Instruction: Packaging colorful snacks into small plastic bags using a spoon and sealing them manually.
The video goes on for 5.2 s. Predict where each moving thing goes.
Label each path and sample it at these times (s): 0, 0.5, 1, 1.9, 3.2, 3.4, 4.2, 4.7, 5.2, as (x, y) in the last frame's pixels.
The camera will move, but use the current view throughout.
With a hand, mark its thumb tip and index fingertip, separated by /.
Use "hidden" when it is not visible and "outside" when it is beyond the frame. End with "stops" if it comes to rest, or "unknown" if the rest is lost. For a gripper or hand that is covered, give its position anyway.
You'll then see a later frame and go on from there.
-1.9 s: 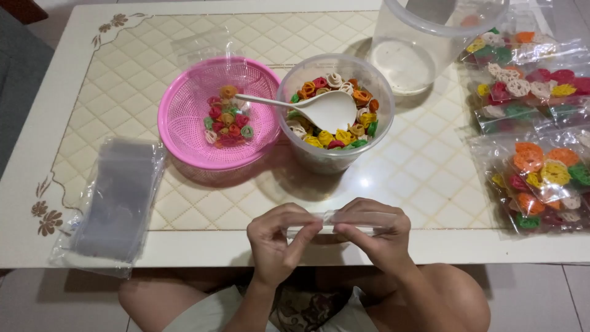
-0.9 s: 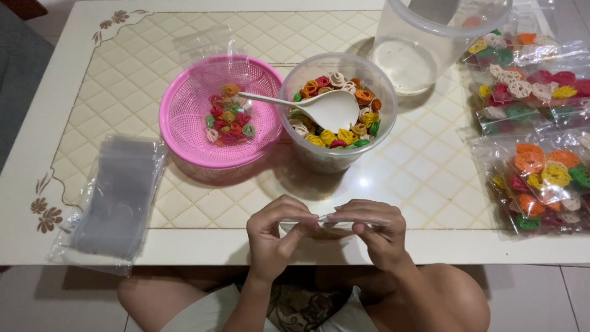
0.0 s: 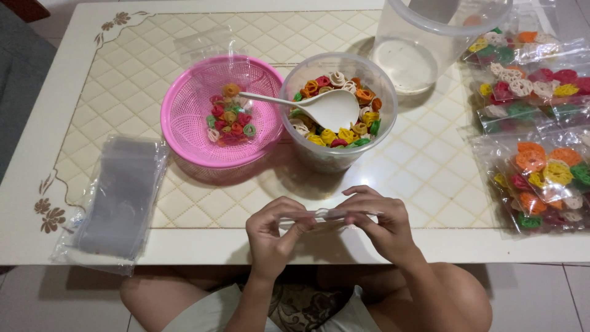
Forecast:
clear zip bag filled with colorful snacks: (325, 219) (325, 226) (168, 152) (228, 114) stops
clear zip bag, initially empty: (118, 196) (118, 196) (118, 196) (118, 196) (106, 188) (214, 259) (315, 243) (316, 250) (341, 257)
left hand: (314, 217)/(312, 216) (323, 223)/(321, 220) (151, 148)/(134, 136) (234, 151)/(233, 108) (101, 215)/(116, 206) (190, 241)/(220, 251) (289, 222)/(283, 205) (337, 256)/(322, 269) (329, 243)/(310, 268)
right hand: (345, 217)/(334, 211) (327, 228)/(331, 224) (370, 201)/(360, 182) (352, 194)/(342, 184) (343, 207)/(330, 197) (339, 221)/(327, 188) (341, 239)/(339, 240) (312, 276)/(342, 268) (354, 244)/(375, 252)

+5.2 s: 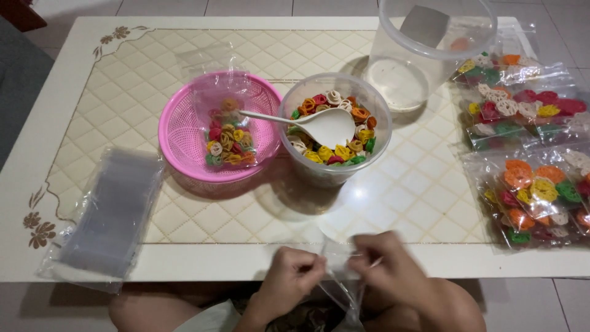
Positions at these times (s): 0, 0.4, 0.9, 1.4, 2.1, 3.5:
clear zip bag, initially empty: (339, 275) (339, 277) (333, 272) (356, 254) (429, 163) (398, 141)
left hand: (327, 260)/(308, 285) (333, 276)/(330, 290) (326, 254)/(330, 262) (341, 303)/(352, 268) (273, 127)/(288, 100) (296, 116)/(279, 120)
right hand: (352, 260)/(373, 268) (355, 287)/(326, 233) (325, 290)/(323, 220) (343, 287)/(343, 209) (411, 198)/(422, 117) (378, 174)/(396, 93)

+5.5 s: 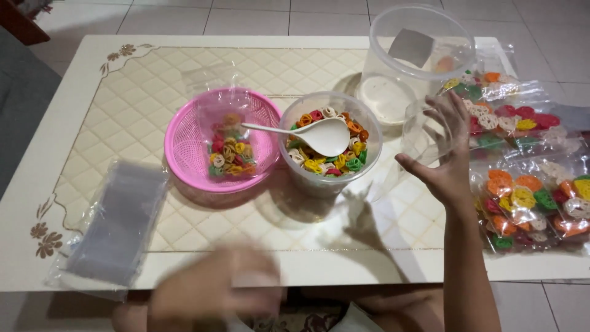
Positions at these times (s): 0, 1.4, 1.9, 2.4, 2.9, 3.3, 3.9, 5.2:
clear zip bag, initially empty: (424, 140) (406, 138) (402, 131) (407, 134) (403, 171) (396, 179) (392, 175) (414, 143)
right hand: (400, 156)/(451, 92) (391, 149)/(431, 87) (386, 144)/(425, 81) (388, 148)/(433, 82) (390, 212)/(409, 109) (393, 224)/(406, 121) (371, 205)/(402, 129) (386, 181)/(409, 103)

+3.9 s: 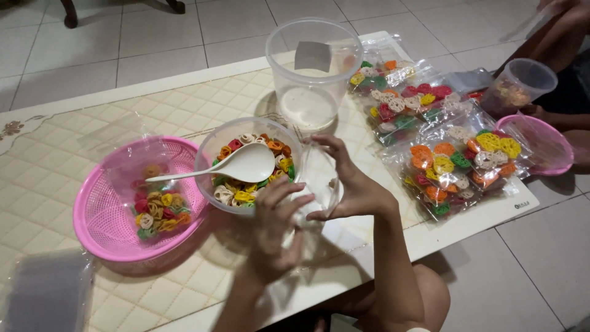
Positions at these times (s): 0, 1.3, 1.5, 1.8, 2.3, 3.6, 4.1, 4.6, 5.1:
clear zip bag, initially empty: (318, 184) (329, 147) (318, 142) (316, 133) (309, 133) (313, 135) stops
white plastic spoon: (234, 165) (238, 162) (234, 165) (204, 151) (219, 157) (253, 165) (258, 167) (235, 154) (263, 116)
green rosette snack: hidden hidden hidden hidden hidden hidden (278, 184) (267, 161) (296, 129)
left hand: (298, 224)/(305, 194) (212, 173)/(205, 161) (191, 158)/(194, 165) (165, 149)/(167, 156) (193, 153)/(182, 153) (228, 157)/(213, 168) (235, 161)/(231, 172) (205, 150)/(201, 156) (234, 108)/(228, 123)
right hand: (309, 219)/(313, 138) (317, 190)/(312, 112) (312, 189)/(302, 100) (309, 175)/(310, 91) (306, 175)/(303, 92) (308, 177)/(304, 98) (310, 178)/(304, 101) (310, 178)/(303, 103) (305, 177)/(302, 99)

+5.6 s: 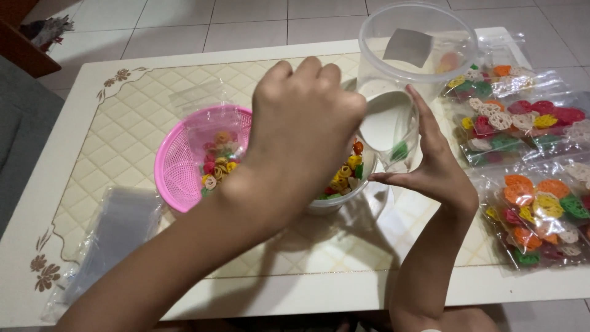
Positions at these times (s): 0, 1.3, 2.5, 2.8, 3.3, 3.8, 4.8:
clear zip bag, initially empty: (395, 138) (421, 127) (395, 139) (394, 137) (423, 134) (457, 130) (436, 121)
white plastic spoon: (382, 118) (315, 151) (331, 101) (383, 129) (381, 116) (326, 70) (298, 154)
green rosette snack: hidden hidden (370, 116) (395, 149) hidden hidden hidden
left hand: (330, 113)/(336, 120) (286, 140)/(271, 156) (304, 89)/(295, 94) (346, 110)/(344, 115) (403, 121)/(395, 144) (292, 73)/(262, 84) (271, 145)/(252, 159)
right hand: (373, 181)/(411, 89) (381, 161)/(437, 79) (371, 180)/(399, 90) (372, 175)/(413, 87) (379, 180)/(431, 96) (409, 139)/(522, 83) (385, 147)/(462, 79)

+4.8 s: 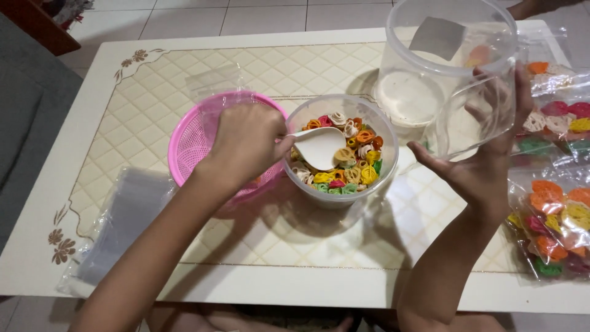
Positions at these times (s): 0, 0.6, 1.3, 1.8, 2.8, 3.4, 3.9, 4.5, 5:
clear zip bag, initially empty: (470, 118) (455, 115) (412, 134) (422, 135) (425, 127) (424, 125) (410, 130) (419, 124) (421, 126)
white plastic spoon: (315, 146) (326, 139) (330, 89) (404, 88) (319, 140) (316, 132) (334, 90) (378, 67) (334, 147)
tan rosette snack: (344, 155) (356, 149) (370, 102) (419, 164) (417, 159) stops
red rosette snack: hidden hidden hidden hidden (334, 157) (350, 145) (381, 106) hidden hidden
left hand: (287, 134)/(268, 148) (303, 131)/(295, 143) (298, 78)/(282, 81) (341, 97)/(352, 99) (297, 131)/(277, 151) (290, 124)/(281, 134) (295, 78)/(281, 79) (339, 70)/(303, 77) (307, 141)/(291, 149)
right hand: (409, 143)/(507, 72) (403, 150)/(489, 69) (389, 186)/(421, 88) (390, 177)/(441, 80) (392, 173)/(443, 76) (393, 174)/(440, 78) (385, 177)/(419, 85) (388, 175)/(438, 79) (389, 172)/(437, 78)

